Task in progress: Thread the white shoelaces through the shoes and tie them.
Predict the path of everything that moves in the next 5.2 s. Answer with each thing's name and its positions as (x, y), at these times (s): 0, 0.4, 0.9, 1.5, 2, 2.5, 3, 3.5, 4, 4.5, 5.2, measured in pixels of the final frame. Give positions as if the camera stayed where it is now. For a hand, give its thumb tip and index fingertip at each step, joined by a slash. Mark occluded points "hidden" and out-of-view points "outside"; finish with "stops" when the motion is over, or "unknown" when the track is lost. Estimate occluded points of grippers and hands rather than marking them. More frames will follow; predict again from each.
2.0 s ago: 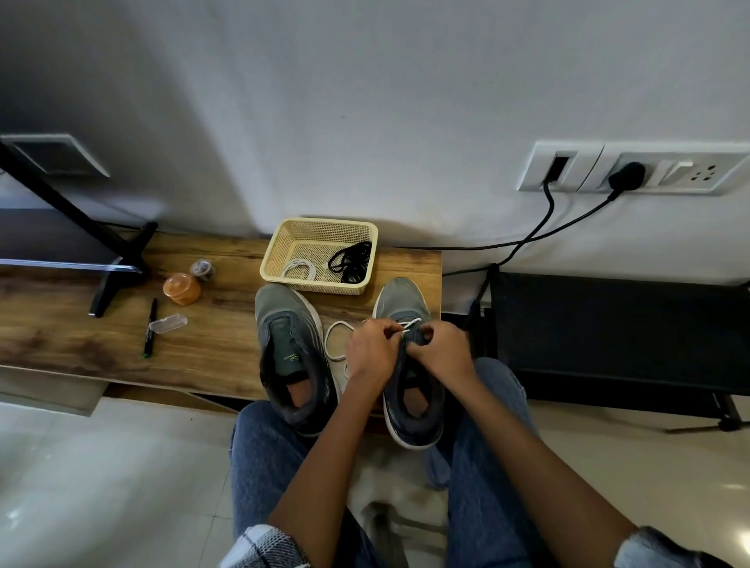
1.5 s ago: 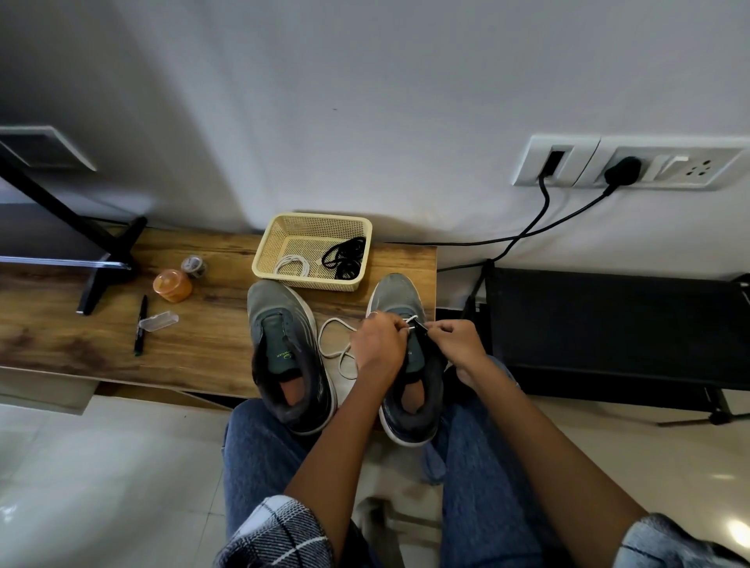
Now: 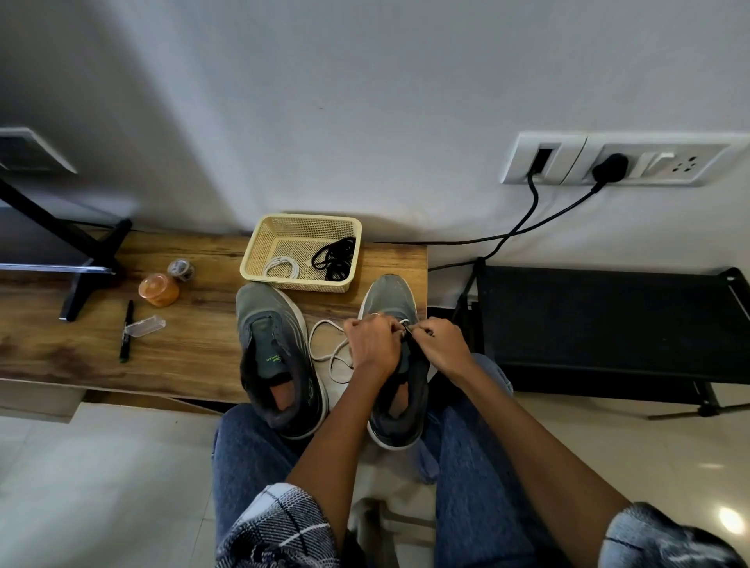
white shoelace: (366, 334) (366, 333) (368, 334) (384, 327) (389, 329) (377, 329) (379, 329) stops
left hand: (397, 324)/(401, 323) (399, 323)/(400, 325) (411, 322)/(406, 327) (407, 341)/(393, 337) (395, 346)/(392, 345) (393, 346)/(386, 344) (394, 345)/(385, 343) (390, 346)/(385, 343) stops
right hand: (416, 330)/(414, 349) (414, 328)/(410, 332) (418, 327)/(414, 331) (438, 319)/(434, 323) (440, 336)/(435, 341) (413, 337)/(416, 345) (402, 337)/(408, 339) (415, 364)/(425, 366) (402, 338)/(406, 341) (415, 366)/(426, 370) (407, 355)/(415, 353)

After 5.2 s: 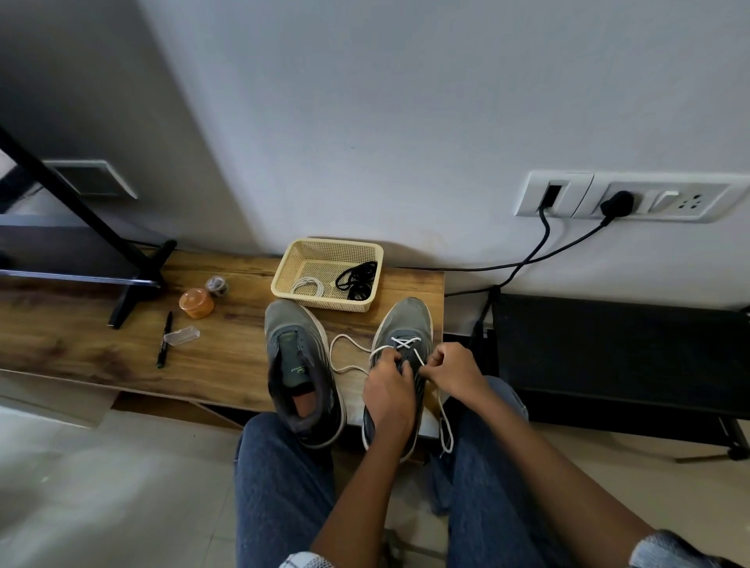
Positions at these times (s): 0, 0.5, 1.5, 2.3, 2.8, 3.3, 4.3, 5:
left hand: (404, 360)/(399, 358) (402, 355)/(402, 358) (386, 371)/(384, 352) (387, 370)/(383, 354) (386, 357)/(384, 352) (374, 356)/(378, 366) (378, 356)/(380, 355) (376, 354)/(380, 352)
right hand: (423, 372)/(430, 370) (422, 366)/(423, 369) (424, 341)/(424, 348) (476, 232)/(473, 266) (398, 313)/(397, 311) (395, 357)/(401, 351) stops

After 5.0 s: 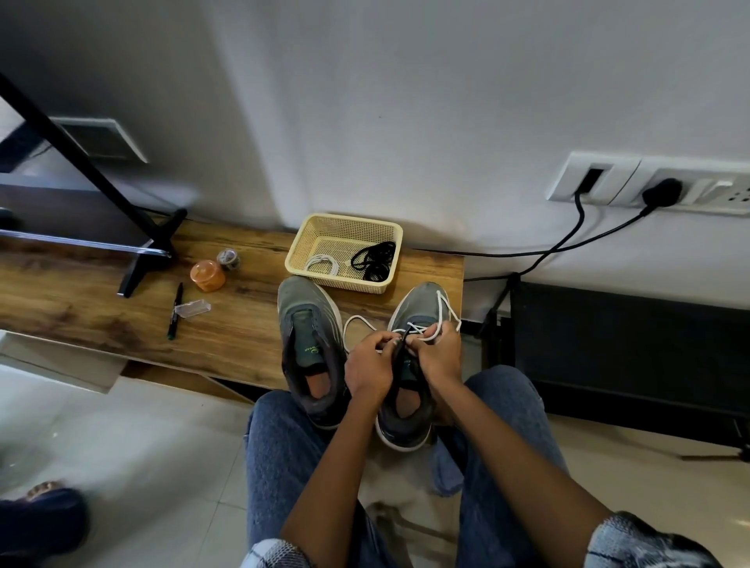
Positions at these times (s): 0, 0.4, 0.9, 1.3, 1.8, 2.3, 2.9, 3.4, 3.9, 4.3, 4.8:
white shoelace: (417, 328) (418, 329) (411, 332) (409, 332) (396, 338) (408, 337) (392, 339) (401, 329) (391, 339) (392, 343) (380, 344)
left hand: (393, 338)/(397, 336) (395, 331)/(395, 336) (380, 338)/(387, 343) (368, 340)/(374, 338) (324, 325)/(328, 320) (395, 355)/(398, 346) (339, 329)/(343, 331) (399, 347)/(409, 330) (361, 338)/(351, 335) (362, 363)/(354, 361) (421, 376)/(398, 353)
right hand: (410, 339)/(425, 336) (407, 341)/(419, 337) (411, 344)/(416, 338) (396, 341)/(416, 331) (410, 355)/(422, 329) (404, 355)/(426, 347) (409, 364)/(418, 359) (409, 365)/(418, 358) (408, 364)/(417, 359) (408, 364)/(416, 359) (405, 325)/(397, 318)

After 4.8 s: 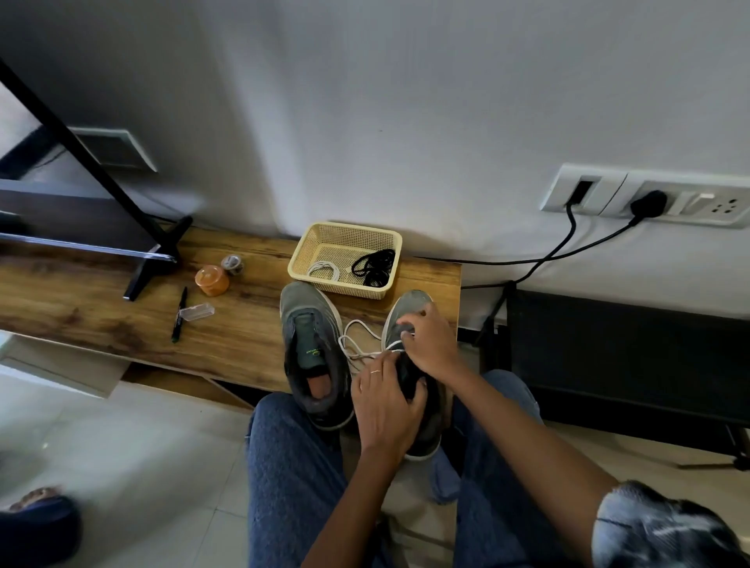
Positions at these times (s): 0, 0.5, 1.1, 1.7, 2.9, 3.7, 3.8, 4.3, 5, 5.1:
white shoelace: (380, 347) (381, 346) (403, 332) (414, 334) (378, 343) (402, 341) (403, 341) (391, 345) stops
left hand: (419, 377)/(397, 356) (406, 378)/(399, 355) (407, 377)/(398, 356) (411, 376)/(401, 357) (304, 255)/(312, 231) (412, 350)/(419, 345) (415, 350)/(421, 346) (421, 347)/(424, 351) stops
right hand: (404, 329)/(397, 322) (405, 333)/(407, 345) (395, 233)/(383, 255) (454, 155)/(427, 163) (424, 357)/(425, 358) (439, 362)/(426, 361) (442, 363)/(427, 360) (442, 365)/(431, 357) (439, 366)/(424, 355) (438, 366)/(422, 356)

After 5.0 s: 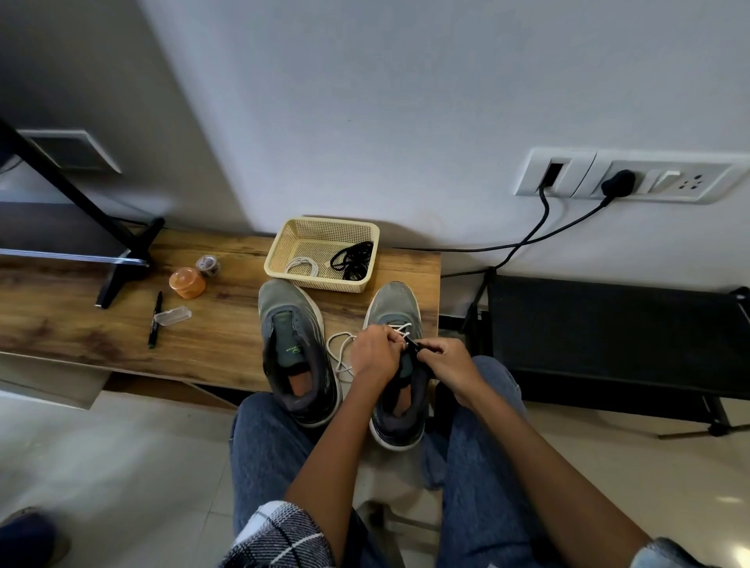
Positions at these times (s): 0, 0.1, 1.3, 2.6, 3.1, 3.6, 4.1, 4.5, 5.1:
white shoelace: (373, 337) (372, 338) (368, 340) (382, 335) (389, 334) (387, 334) (397, 333) (391, 333) (389, 332)
left hand: (400, 341)/(403, 343) (400, 341)/(402, 343) (400, 336)/(402, 337) (409, 349)/(402, 337) (404, 344)/(396, 338) (405, 340)/(411, 334) (408, 341)/(400, 332) (414, 359)/(400, 358) (411, 358)/(396, 347)
right hand: (419, 355)/(404, 346) (418, 356)/(402, 347) (419, 357)/(416, 363) (410, 344)/(409, 350) (415, 339)/(419, 353) (414, 339)/(414, 343) (447, 315)/(441, 318) (442, 314)/(435, 316) (425, 330)/(421, 327)

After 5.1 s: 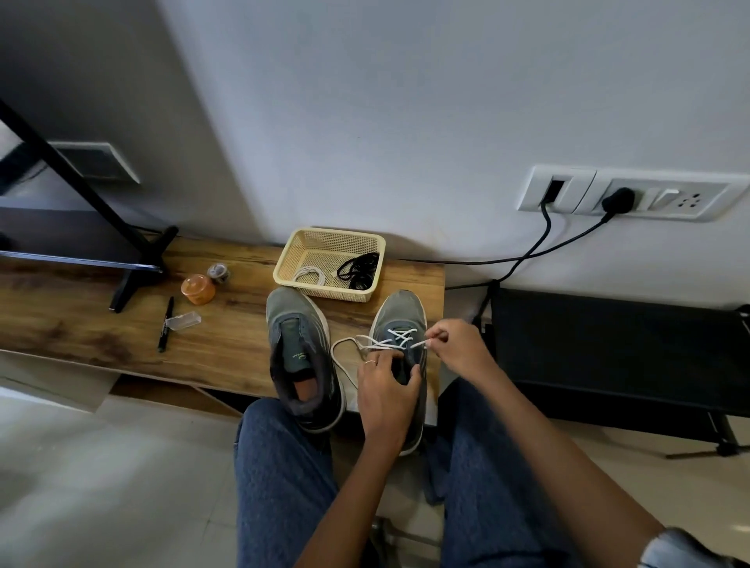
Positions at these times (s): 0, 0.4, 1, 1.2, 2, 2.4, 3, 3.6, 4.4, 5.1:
left hand: (415, 366)/(401, 356) (413, 366)/(404, 348) (411, 366)/(400, 347) (410, 366)/(401, 347) (408, 367)/(397, 348) (397, 376)/(394, 355) (390, 372)/(391, 348) (395, 363)/(380, 330) (381, 354)/(389, 347) (374, 354)/(379, 354)
right hand: (429, 340)/(425, 336) (417, 351)/(419, 356) (430, 356)/(431, 359) (405, 349)/(411, 356) (431, 388)/(436, 391) (409, 334)/(406, 341) (399, 336)/(405, 344) (415, 341)/(409, 339) (403, 342)/(401, 340) (392, 357)/(397, 353)

